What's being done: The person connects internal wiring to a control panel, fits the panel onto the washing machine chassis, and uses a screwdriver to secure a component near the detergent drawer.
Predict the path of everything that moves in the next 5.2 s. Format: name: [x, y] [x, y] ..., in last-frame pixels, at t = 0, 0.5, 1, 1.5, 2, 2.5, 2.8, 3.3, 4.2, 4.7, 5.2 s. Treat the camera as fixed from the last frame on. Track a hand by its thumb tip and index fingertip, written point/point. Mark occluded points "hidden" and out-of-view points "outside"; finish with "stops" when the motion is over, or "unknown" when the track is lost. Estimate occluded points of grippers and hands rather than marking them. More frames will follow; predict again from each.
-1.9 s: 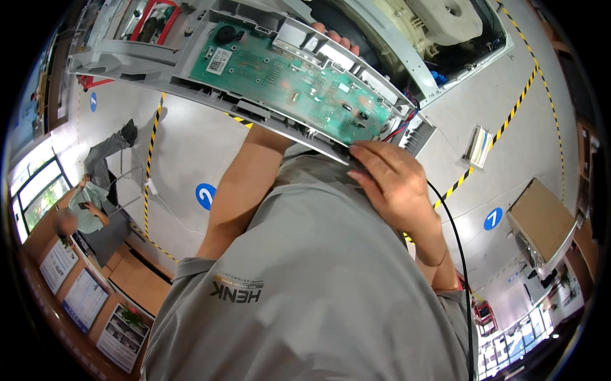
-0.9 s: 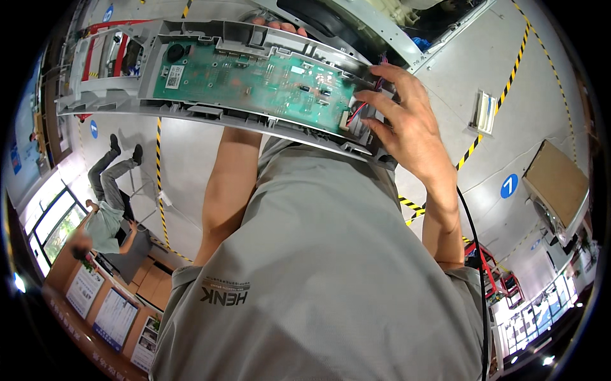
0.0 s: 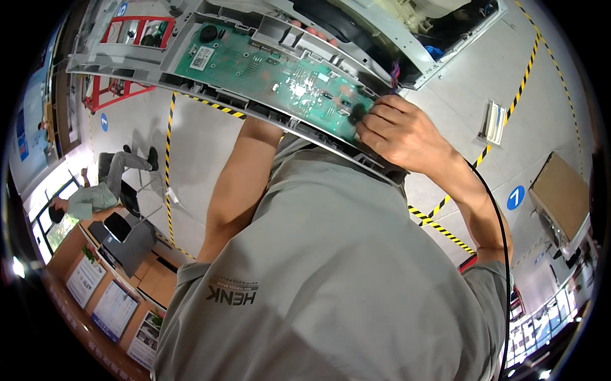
silver washing machine control panel: [250, 74] [250, 73] [235, 66] [237, 67] [235, 70] [266, 64] [281, 54] [312, 35] [322, 26] [315, 19] [325, 17]
red and blue wire harness: [394, 78] [378, 79] [357, 57] [354, 56] [364, 46] [364, 46] [364, 46] [364, 46] hidden hidden hidden
left hand: [268, 40]/[296, 24] [257, 45]/[282, 32] [218, 39]/[242, 23] [226, 41]/[247, 26] [223, 43]/[242, 26] [259, 43]/[275, 32] [270, 42]/[286, 35] [292, 23]/[315, 15] [298, 21]/[321, 14] [304, 31]/[325, 24] [312, 30]/[331, 21]
right hand: [374, 135]/[368, 129] [432, 104]/[437, 90] [385, 84]/[393, 77] [372, 86]/[387, 69] [396, 107]/[383, 100] [379, 123]/[387, 107] [384, 114]/[391, 106] [399, 96]/[408, 95] [406, 90]/[421, 92] [412, 95]/[425, 94] [417, 97]/[430, 95]

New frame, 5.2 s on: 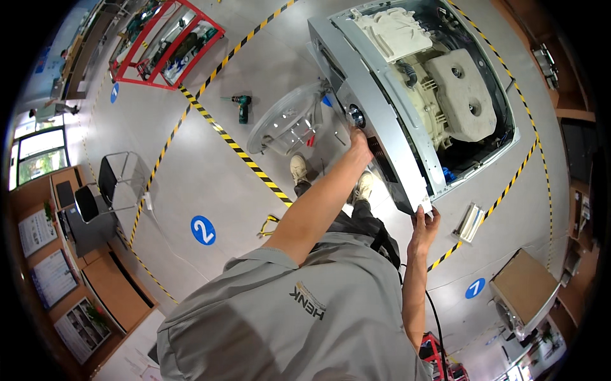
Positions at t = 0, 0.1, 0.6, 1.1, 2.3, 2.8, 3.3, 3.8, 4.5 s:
silver washing machine control panel: [372, 112] [374, 111] [381, 111] [380, 104] [389, 102] [382, 102] [381, 98] [381, 96] [370, 88]
left hand: [355, 118]/[374, 115] [357, 120]/[375, 117] [366, 122]/[388, 121] [368, 122]/[371, 127] [382, 125]/[379, 128] [358, 108]/[353, 102] [339, 58]/[334, 58] [342, 57]/[336, 51] [334, 45]/[316, 36]
right hand: [421, 208]/[430, 206] [424, 207]/[433, 206] [429, 210]/[438, 207] [425, 190]/[457, 178] [386, 102]/[407, 82] [384, 102]/[405, 83] [382, 104]/[403, 83] [387, 107]/[408, 85] [395, 116]/[419, 90]

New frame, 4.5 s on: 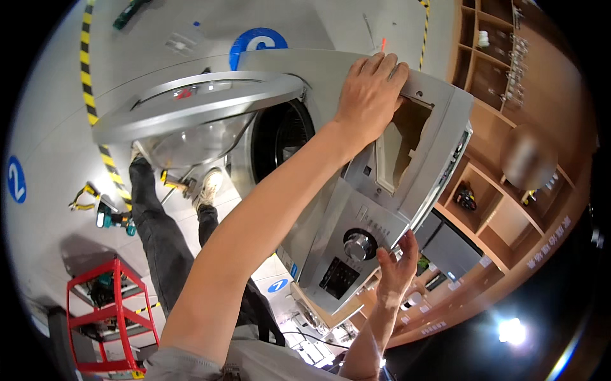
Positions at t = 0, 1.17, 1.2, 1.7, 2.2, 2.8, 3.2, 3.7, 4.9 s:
silver washing machine control panel: [384, 205] [378, 201] [379, 201] [376, 204] [381, 200] [381, 198] [369, 198] [324, 190] [334, 239]
left hand: [397, 96]/[405, 67] [399, 89]/[405, 61] [398, 88]/[404, 61] [400, 94]/[394, 47] [350, 217]/[332, 177] [355, 217]/[336, 179] [347, 212]/[331, 175] [316, 181]/[305, 153] [365, 160]/[346, 150]
right hand: [377, 250]/[407, 231] [375, 251]/[412, 236] [376, 251]/[412, 236] [379, 250]/[410, 233] [380, 244]/[411, 228] [376, 239]/[412, 226] [425, 297]/[423, 284] outside [316, 292]/[297, 271]

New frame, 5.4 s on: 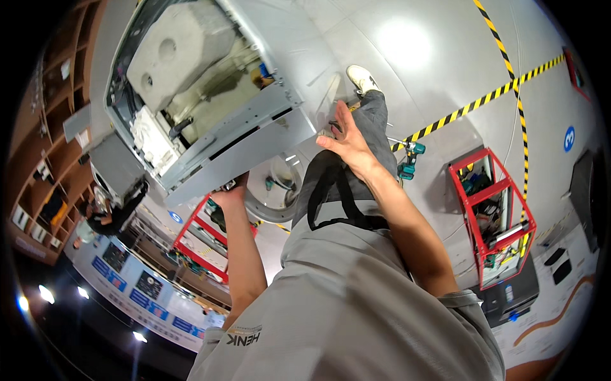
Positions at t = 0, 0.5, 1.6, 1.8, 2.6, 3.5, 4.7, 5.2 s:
silver washing machine control panel: [239, 164] [211, 148] [248, 157] [255, 156] [252, 150] [217, 146] [198, 185] [197, 189]
left hand: [209, 178]/[219, 160] [202, 173]/[217, 159] [206, 177]/[218, 158] [193, 191]/[203, 174] [194, 176]/[212, 164] [190, 183]/[190, 174] [199, 172]/[195, 171] [199, 171]/[195, 171]
right hand: [315, 140]/[340, 104] [324, 113]/[309, 111] [333, 108]/[317, 110] [338, 105]/[323, 109] [300, 110]/[330, 74] [329, 52]/[342, 38] [365, 42]/[381, 42] [370, 57]/[370, 54]

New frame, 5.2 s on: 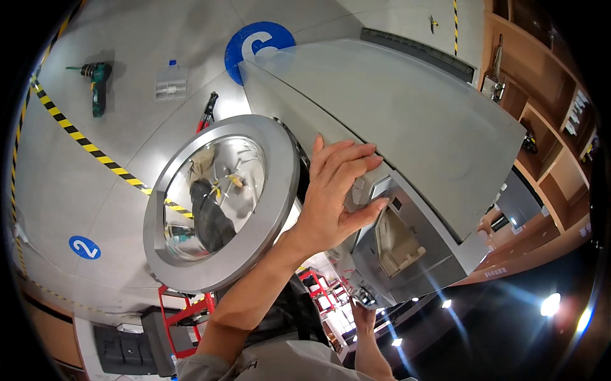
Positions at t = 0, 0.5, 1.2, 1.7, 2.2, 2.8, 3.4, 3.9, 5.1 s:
silver washing machine control panel: [391, 271] [403, 277] [435, 287] [410, 290] [391, 285] [333, 234] [364, 277] [382, 268] [382, 268]
left hand: [377, 203]/[375, 164] [371, 203]/[372, 152] [448, 239]/[459, 194] [457, 233]/[460, 186] [445, 205]/[441, 163] [462, 135]/[442, 82] [490, 85]/[398, 7] [165, 328]/[147, 311] [105, 337]/[104, 328]
right hand: [375, 299]/[370, 291] [375, 298]/[366, 288] [369, 297]/[361, 284] [361, 291]/[358, 281] [357, 292]/[351, 284] [366, 285]/[356, 277] [368, 284]/[357, 273] [371, 282]/[360, 265] [211, 302]/[212, 292]

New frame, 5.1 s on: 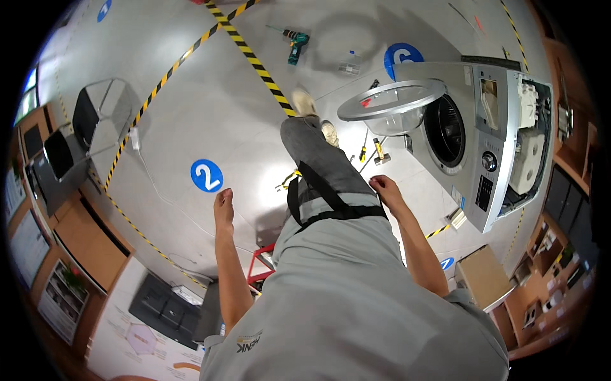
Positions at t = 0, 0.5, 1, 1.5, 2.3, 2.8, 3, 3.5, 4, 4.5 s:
left hand: [228, 190]/[229, 189] [173, 104]/[175, 107] [175, 21]/[177, 25] [228, 49]/[228, 48] [190, 74]/[188, 75] outside/[209, 4] outside [322, 53]/[318, 50] [335, 73]/[330, 69] [334, 59]/[332, 58]
right hand: [370, 183]/[371, 181] [331, 133]/[331, 136] [230, 189]/[230, 186] [214, 198]/[213, 194] [285, 199]/[281, 198] [284, 148]/[282, 148] [267, 154]/[272, 156] [237, 202]/[244, 208] [253, 218]/[251, 221] [269, 173]/[268, 178]

